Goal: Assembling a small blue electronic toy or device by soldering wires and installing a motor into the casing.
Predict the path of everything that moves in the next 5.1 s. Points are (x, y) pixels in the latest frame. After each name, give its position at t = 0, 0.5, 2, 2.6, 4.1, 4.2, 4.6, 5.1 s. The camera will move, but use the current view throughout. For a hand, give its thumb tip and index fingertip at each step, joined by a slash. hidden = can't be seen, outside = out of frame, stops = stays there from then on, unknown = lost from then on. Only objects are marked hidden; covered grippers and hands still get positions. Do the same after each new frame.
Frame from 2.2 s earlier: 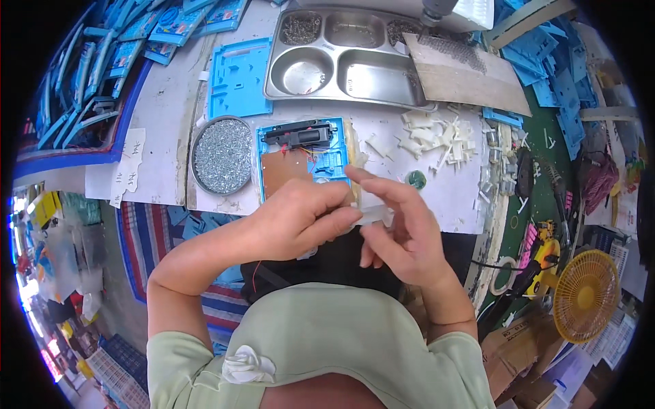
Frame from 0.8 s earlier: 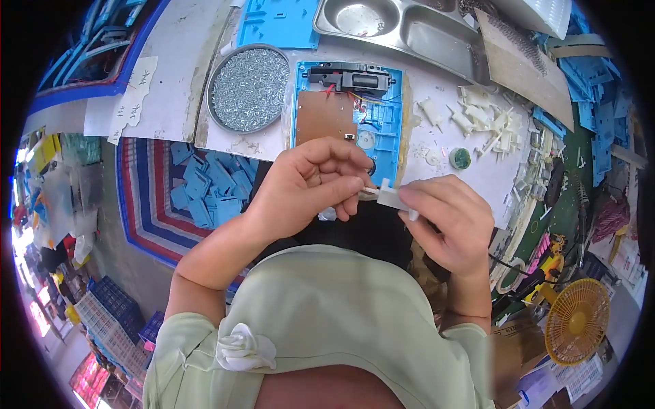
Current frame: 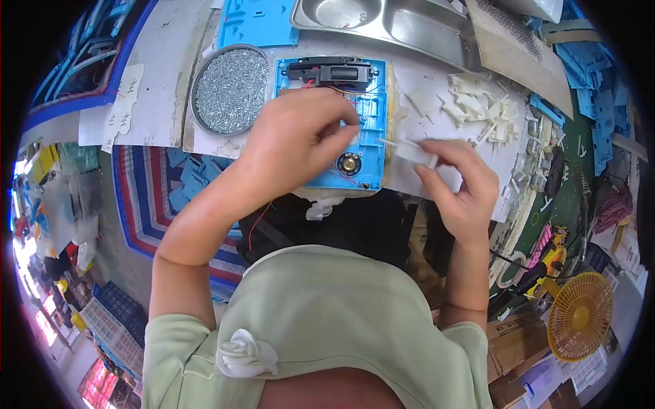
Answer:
white plastic plunger piece: (412, 153) (367, 138) hidden (365, 137) stops
small silver motor: hidden hidden (476, 147) (495, 146) (388, 164) (385, 164) (383, 184) (375, 187)
left hand: (351, 129)/(347, 123) (333, 129)/(331, 123) (479, 167)/(472, 150) (473, 9)/(462, 1) (365, 183)/(366, 148) (365, 183)/(366, 148) (354, 182)/(357, 162) (349, 186)/(348, 176)
right hand: (419, 167)/(426, 146) (386, 151)/(384, 131) (474, 164)/(495, 142) (496, 162)/(497, 126) (387, 184)/(383, 140) (385, 184)/(381, 140) (377, 188)/(388, 162) (373, 197)/(376, 182)

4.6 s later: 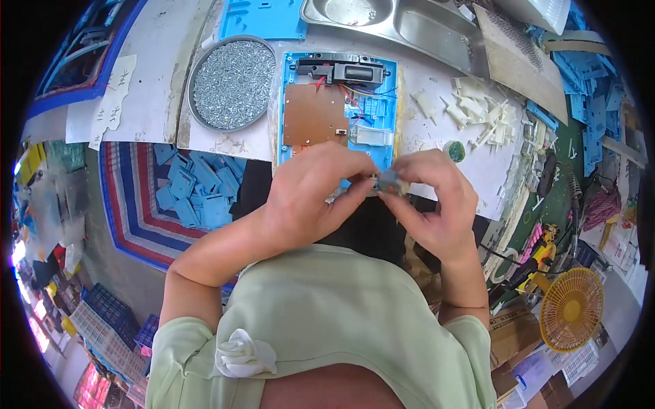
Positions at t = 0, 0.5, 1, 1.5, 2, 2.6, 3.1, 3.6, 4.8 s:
small silver motor: (392, 184) (384, 187) (436, 137) (419, 105) (410, 111) (381, 108) hidden hidden hidden
left hand: (362, 181)/(368, 162) (357, 186)/(358, 176) (352, 111)/(369, 88) (338, 125)/(353, 110) (319, 132)/(332, 118) (313, 158)/(333, 142) (314, 158)/(333, 140) (308, 158)/(317, 138) (335, 104)/(342, 90)
right hand: (385, 188)/(400, 163) (380, 197)/(388, 183) (431, 151)/(441, 133) (421, 117)/(425, 96) (409, 126)/(414, 101) (392, 116)/(392, 98) (345, 104)/(333, 93) (341, 101)/(344, 97) (369, 103)/(376, 94)

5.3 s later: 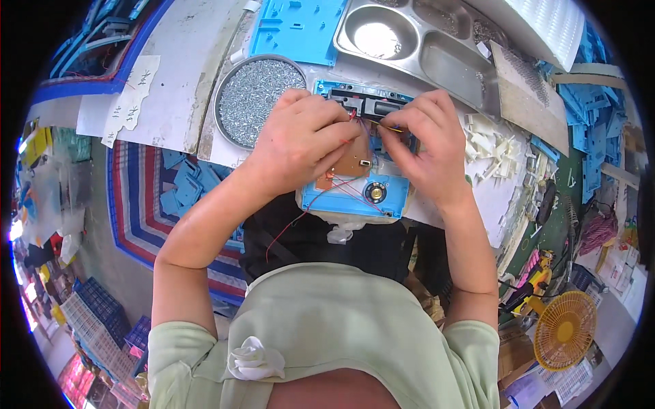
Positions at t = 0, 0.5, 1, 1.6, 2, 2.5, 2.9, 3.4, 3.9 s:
black soldering iron: hidden hidden hidden hidden (569, 254) (557, 285) (482, 205) (472, 195) (479, 195)
left hand: (344, 142)/(357, 130) (345, 143)/(350, 133) (366, 143)/(383, 115) (389, 139)/(395, 133) (386, 146)/(396, 140) (381, 149)/(394, 140) stops
right hand: (386, 131)/(392, 124) (398, 130)/(401, 125) (405, 137)/(413, 134) (432, 157)/(437, 148) (562, 253)/(560, 246) (560, 291)/(559, 283) (467, 211)/(480, 194) (450, 201)/(465, 182) (459, 201)/(478, 180)

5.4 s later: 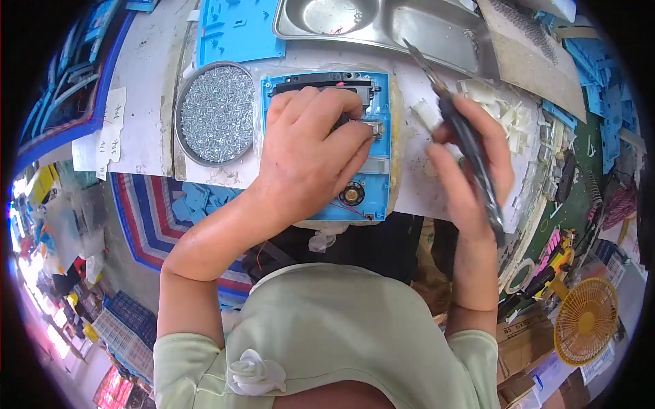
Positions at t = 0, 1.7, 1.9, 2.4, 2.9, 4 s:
black soldering iron: (461, 131) (468, 166) (459, 195) (446, 199) (453, 197) (459, 194)
left hand: (355, 142)/(363, 131) (357, 130)/(365, 121) stops
right hand: (425, 151)/(452, 101) (431, 179)/(463, 141) (436, 204)/(454, 173) (425, 205)/(436, 178) (434, 205)/(447, 178) (442, 200)/(451, 171)

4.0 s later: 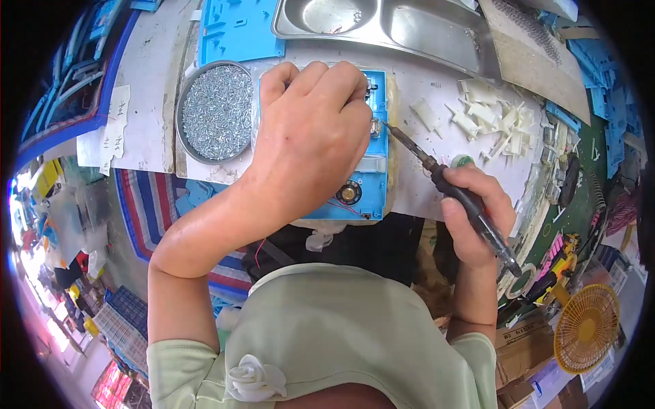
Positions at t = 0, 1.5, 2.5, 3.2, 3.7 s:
black soldering iron: (456, 194) (475, 186) (389, 86) (389, 127) (439, 184)
left hand: (354, 126)/(359, 119) (330, 145)/(337, 140) (336, 133)/(329, 115) (324, 121)/(322, 116) (321, 120)/(314, 112)
right hand: (440, 201)/(450, 171) (460, 200)/(477, 164) (344, 113)/(372, 45) (355, 126)/(378, 75) (414, 189)/(442, 157)

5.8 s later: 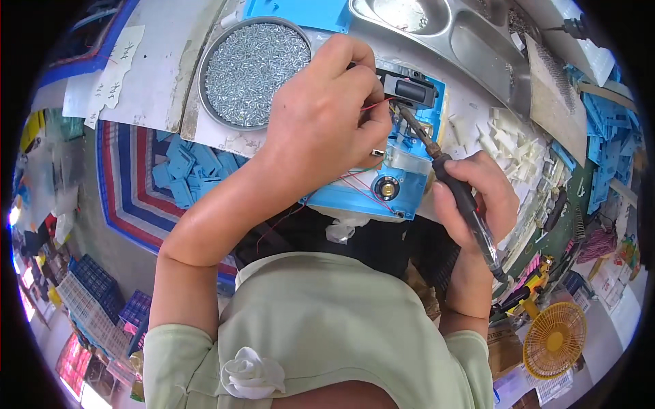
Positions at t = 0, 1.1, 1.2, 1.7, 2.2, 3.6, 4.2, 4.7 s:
black soldering iron: (456, 186) (476, 200) (485, 205) (504, 209) (508, 225) (456, 240) (473, 240) (471, 239)
left hand: (376, 104)/(370, 96) (375, 103)/(370, 93) (382, 114)/(380, 98) (403, 149)/(407, 142) (391, 151)/(402, 145) (378, 171)/(379, 165) (377, 172)/(382, 164) (373, 176)/(388, 171)
right hand: (432, 181)/(451, 161) (453, 199)/(480, 180) (463, 204)/(491, 186) (484, 206)/(512, 191) (489, 221)/(516, 206) (435, 241)/(446, 220) (453, 242)/(470, 218) (451, 244)/(469, 219)

